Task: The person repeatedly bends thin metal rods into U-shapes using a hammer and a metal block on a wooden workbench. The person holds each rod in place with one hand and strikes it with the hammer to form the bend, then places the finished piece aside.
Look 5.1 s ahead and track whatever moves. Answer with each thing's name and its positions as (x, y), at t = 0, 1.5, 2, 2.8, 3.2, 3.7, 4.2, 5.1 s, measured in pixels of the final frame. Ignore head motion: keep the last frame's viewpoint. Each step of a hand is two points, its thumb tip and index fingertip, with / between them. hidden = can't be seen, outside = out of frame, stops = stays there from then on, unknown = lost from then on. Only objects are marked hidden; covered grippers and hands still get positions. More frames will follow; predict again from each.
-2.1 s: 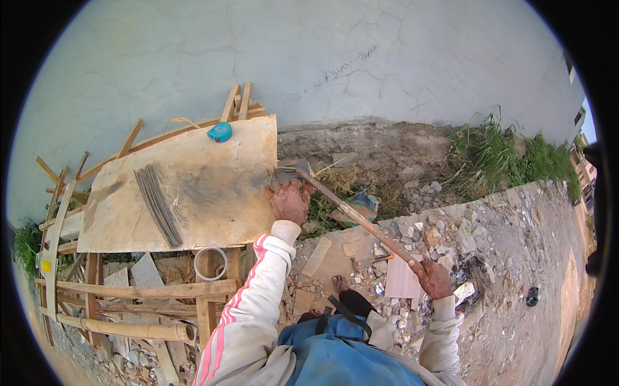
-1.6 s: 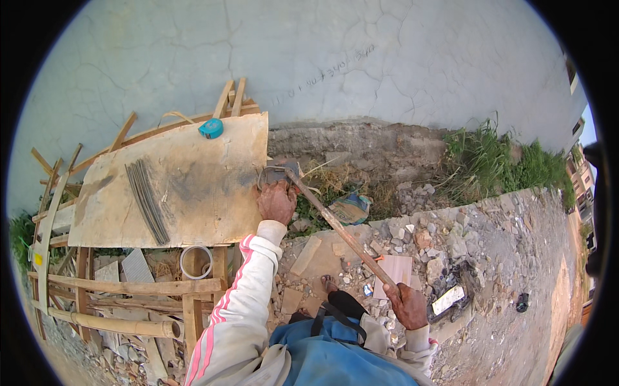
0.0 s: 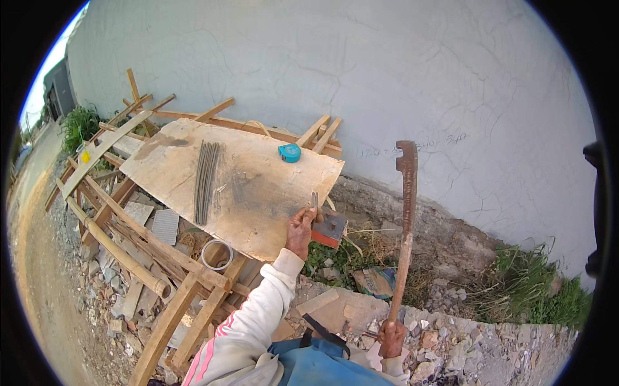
long rusty rebar bending tool: (407, 236) hidden hidden hidden hidden hidden (369, 296) (376, 232)
thin metal rod: hidden hidden hidden hidden hidden (198, 170) (229, 177) (314, 198)
left hand: (312, 208)/(320, 215) (253, 358)/(251, 359) (300, 338)/(297, 337) (199, 191)/(192, 191) (203, 194)/(196, 192) (204, 189)/(196, 192) (177, 179)/(177, 183) (349, 246)/(349, 248)
right hand: (392, 321)/(384, 333) (365, 292)/(374, 297) (362, 291)/(368, 296) (359, 283)/(364, 288) (357, 274)/(362, 278) (354, 274)/(360, 277) (356, 316)/(358, 320) (363, 262)/(361, 265)

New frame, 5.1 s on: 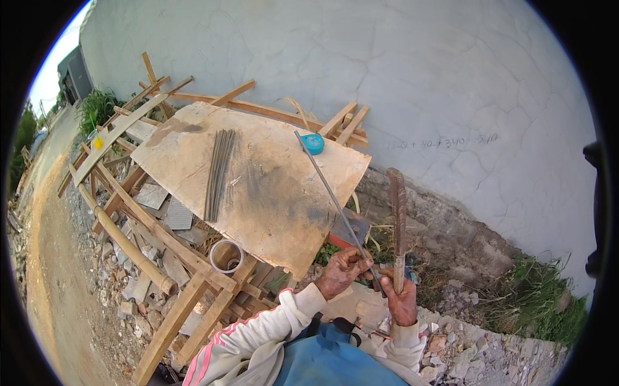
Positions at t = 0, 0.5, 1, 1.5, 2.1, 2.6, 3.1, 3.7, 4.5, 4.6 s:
long rusty rebar bending tool: (399, 246) (394, 250) (396, 237) (395, 230) (397, 230) (399, 233) (408, 247) (405, 230) stops
thin metal rod: (336, 203) (356, 226) (360, 229) (354, 224) (356, 223) (355, 228) (359, 235) (356, 232) (360, 235) (353, 230)
left hand: (370, 260)/(369, 261) (357, 242)/(355, 240) (321, 222)/(319, 211) (328, 213)/(328, 204) (331, 212)/(327, 204) (324, 214)/(325, 202) (321, 216)/(323, 202) (318, 216)/(324, 201) (330, 227)/(325, 220) (374, 254)/(370, 256)
right hand: (382, 277)/(380, 279) (399, 281)/(402, 284) (405, 272)/(408, 277) (401, 263)/(403, 269) (403, 263)/(408, 269) (405, 266)/(407, 268) (424, 263)/(432, 262) (420, 229)/(426, 226) (419, 230)/(421, 228) (417, 229)/(421, 228)

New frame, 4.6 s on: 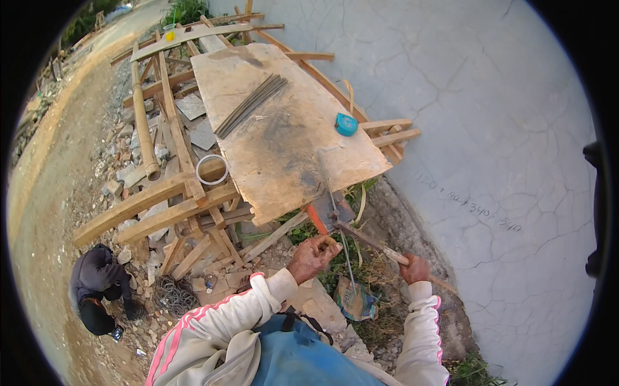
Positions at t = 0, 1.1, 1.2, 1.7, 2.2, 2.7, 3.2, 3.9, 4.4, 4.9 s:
long rusty rebar bending tool: (385, 251) (361, 278) (362, 281) (367, 284) (358, 286) (340, 288) (331, 283) (322, 299) (323, 299) (311, 297)
thin metal rod: (339, 224) (334, 229) (335, 230) (337, 229) (335, 228) (327, 227) stops
left hand: (341, 248)/(337, 250) (313, 271)/(305, 281) (313, 272)/(305, 283) (315, 274)/(308, 285) (300, 272)/(298, 272) (284, 253)/(280, 248) (278, 253)/(276, 246) (280, 243)/(276, 234) (281, 240)/(277, 230) (279, 232)/(277, 223)
right hand: (398, 259)/(402, 260) (359, 311)/(369, 320) (368, 321)/(368, 336) (370, 335)/(375, 347) (357, 342)/(362, 359) (321, 352)/(319, 364) (318, 362)/(311, 370) (294, 371)/(289, 382) (288, 372)/(282, 385) (268, 365)/(259, 378)

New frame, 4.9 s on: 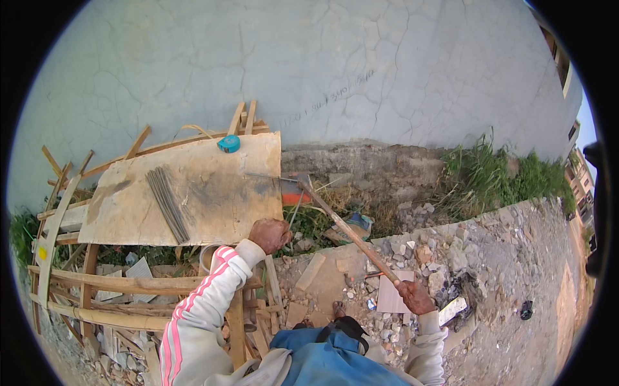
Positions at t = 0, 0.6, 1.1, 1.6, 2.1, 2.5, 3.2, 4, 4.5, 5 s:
long rusty rebar bending tool: (349, 233) (342, 227) (384, 164) (372, 172) (327, 163) (305, 162) (305, 174) (306, 173) (301, 176) (340, 169)
thin metal rod: (303, 191) (303, 190) (302, 187) (292, 156) (288, 172) (280, 183) (281, 189) stops
left hand: (289, 234)/(280, 233) (289, 235)/(280, 236) (293, 223)/(288, 219) (282, 201)/(277, 200) (285, 209)/(282, 219) (280, 220)/(272, 225) (276, 225)/(268, 232) (276, 208)/(268, 202) (273, 205)/(272, 197) (274, 204)/(273, 196)
right hand: (396, 283)/(404, 297) (394, 288)/(405, 299) (377, 248)/(384, 256) (363, 196)/(367, 203) (337, 183)/(333, 189) (327, 188)/(327, 191) (328, 198)/(328, 202) (326, 197)/(327, 200) (325, 199)/(326, 202) (350, 183)/(353, 182)

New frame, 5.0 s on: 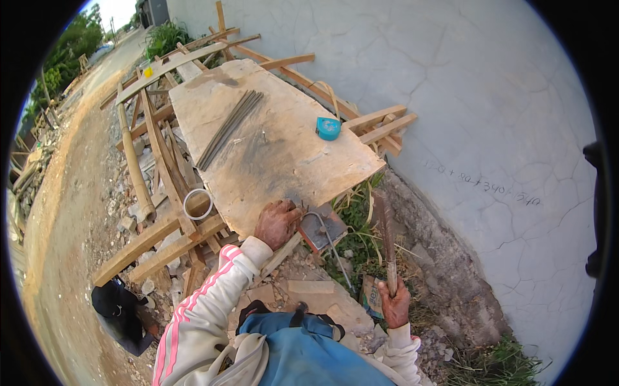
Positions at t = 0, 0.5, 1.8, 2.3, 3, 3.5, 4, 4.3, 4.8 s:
long rusty rebar bending tool: (391, 261) (388, 271) (392, 265) (392, 266) (378, 296) (364, 303) (364, 301) (360, 305) (352, 304)
thin metal rod: (318, 215) (317, 214) (319, 218) (319, 215) (328, 215) stops
left hand: (296, 219)/(304, 212) (298, 221)/(305, 212) (297, 226)/(306, 216) (296, 222)/(304, 214) (306, 218)/(312, 213) (313, 216)/(317, 213) (315, 217)/(318, 212) (311, 265)/(311, 222) (304, 269)/(314, 230)
right hand: (379, 283)/(386, 284) (401, 289)/(411, 290) (428, 276)/(439, 277) (438, 276)/(446, 285) (394, 350)/(406, 357) (361, 367)/(372, 377) (363, 367)/(373, 380) (356, 367)/(365, 380) (338, 370)/(350, 383)

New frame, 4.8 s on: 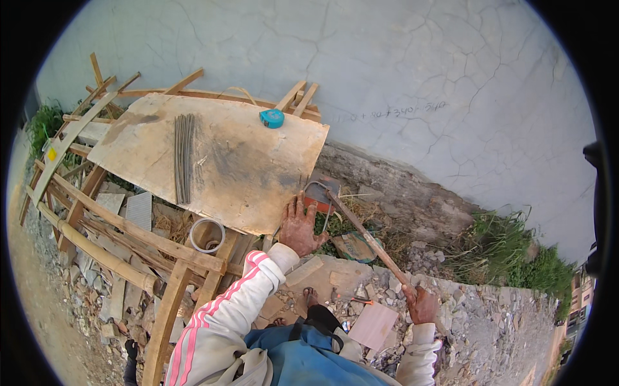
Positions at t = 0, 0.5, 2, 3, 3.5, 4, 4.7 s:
long rusty rebar bending tool: (369, 239) (369, 237) (362, 246) (362, 248) (394, 255) (352, 192) (365, 177)
thin metal rod: (318, 183) (318, 184) (318, 184) (320, 184) (318, 184) (314, 167) (304, 167)
left hand: (324, 234)/(312, 201) (325, 233)/(312, 202) (316, 233)/(313, 221) (309, 207)/(308, 204) (322, 217)/(311, 208) (330, 201)/(325, 181) (299, 188)/(302, 179)
right hand: (403, 287)/(415, 293) (403, 283)/(413, 290) (389, 297)/(400, 307) (378, 304)/(386, 316) (372, 273)/(374, 282) (350, 229)/(341, 225) (351, 211)/(343, 213)

